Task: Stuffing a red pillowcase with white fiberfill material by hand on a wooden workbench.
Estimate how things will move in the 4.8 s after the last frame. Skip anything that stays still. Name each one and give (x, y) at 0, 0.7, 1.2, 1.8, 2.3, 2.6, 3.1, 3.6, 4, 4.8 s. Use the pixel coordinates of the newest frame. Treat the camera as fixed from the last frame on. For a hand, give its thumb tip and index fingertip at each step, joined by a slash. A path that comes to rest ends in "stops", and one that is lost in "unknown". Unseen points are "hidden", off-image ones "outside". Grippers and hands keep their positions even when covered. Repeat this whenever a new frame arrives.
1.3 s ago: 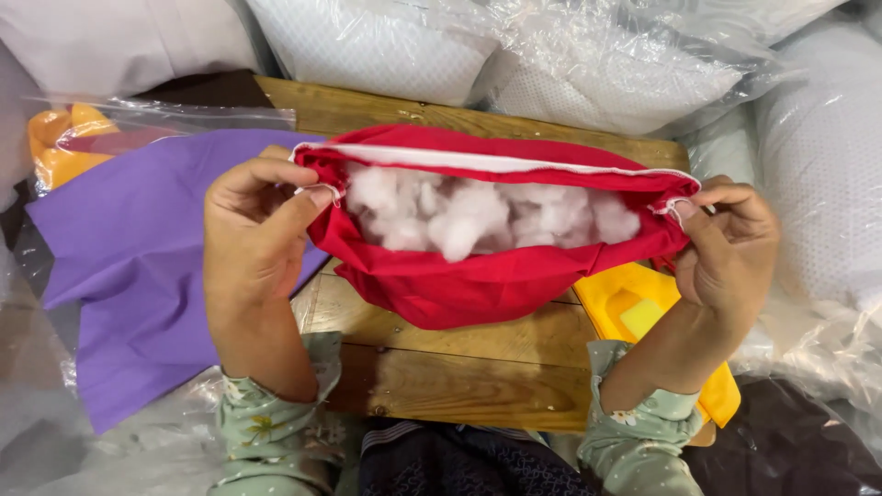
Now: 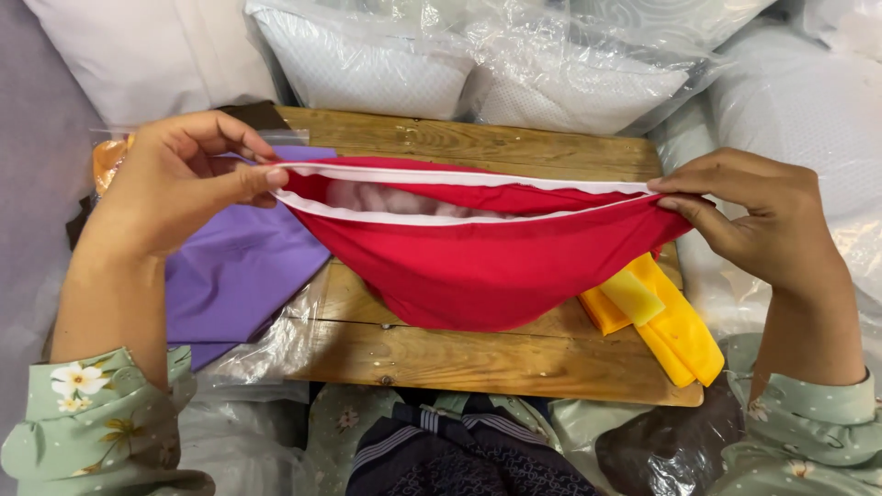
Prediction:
red stuffed pillowcase: (475, 241) (478, 171) (475, 252) (493, 263) (493, 267) (495, 276) (470, 277) (454, 317) (462, 326) (461, 329)
left hand: (286, 190)/(273, 163) (223, 127)/(221, 124) (363, 330)/(350, 318) (384, 367)/(388, 366) (394, 387)/(395, 381) (389, 405)/(394, 405) (283, 350)/(275, 360) (354, 357)/(351, 300) (475, 294)/(464, 246) (382, 271)/(370, 264)
right hand: (670, 200)/(655, 191) (754, 122)/(754, 120) (633, 297)/(662, 273) (387, 378)/(382, 374) (402, 390)/(398, 394) (435, 406)/(432, 418) (636, 346)/(635, 364) (611, 309)/(617, 280) (464, 287)/(464, 252) (542, 262)/(563, 237)

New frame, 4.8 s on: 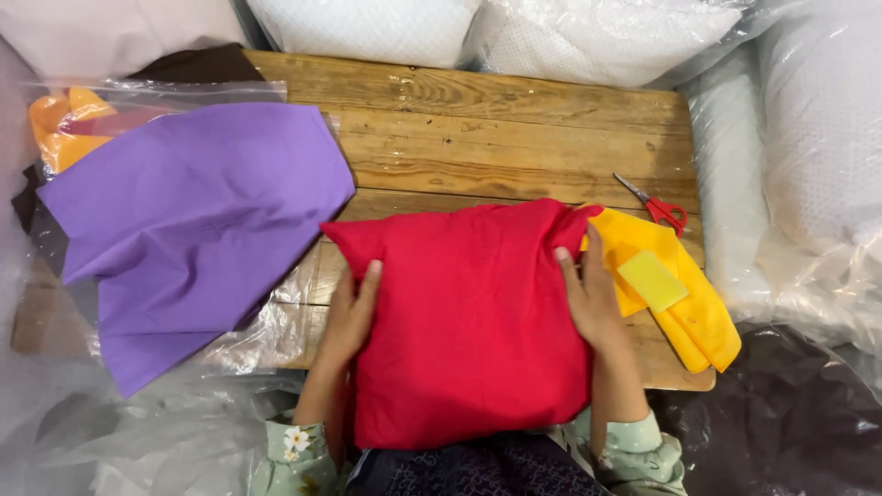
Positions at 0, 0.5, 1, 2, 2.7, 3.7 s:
red stuffed pillowcase: (471, 324) (488, 258) (477, 218) (469, 226) (474, 232) (481, 184)
left hand: (382, 259)/(369, 246) (363, 206)/(332, 192) (463, 229)/(474, 184) (436, 150)/(398, 120) (426, 229)/(385, 188) (347, 182)/(319, 186)
right hand: (563, 250)/(587, 218) (644, 184)/(689, 144) (473, 233)/(477, 190) (514, 137)/(533, 117) (503, 215)/(514, 177) (608, 246)/(638, 192)

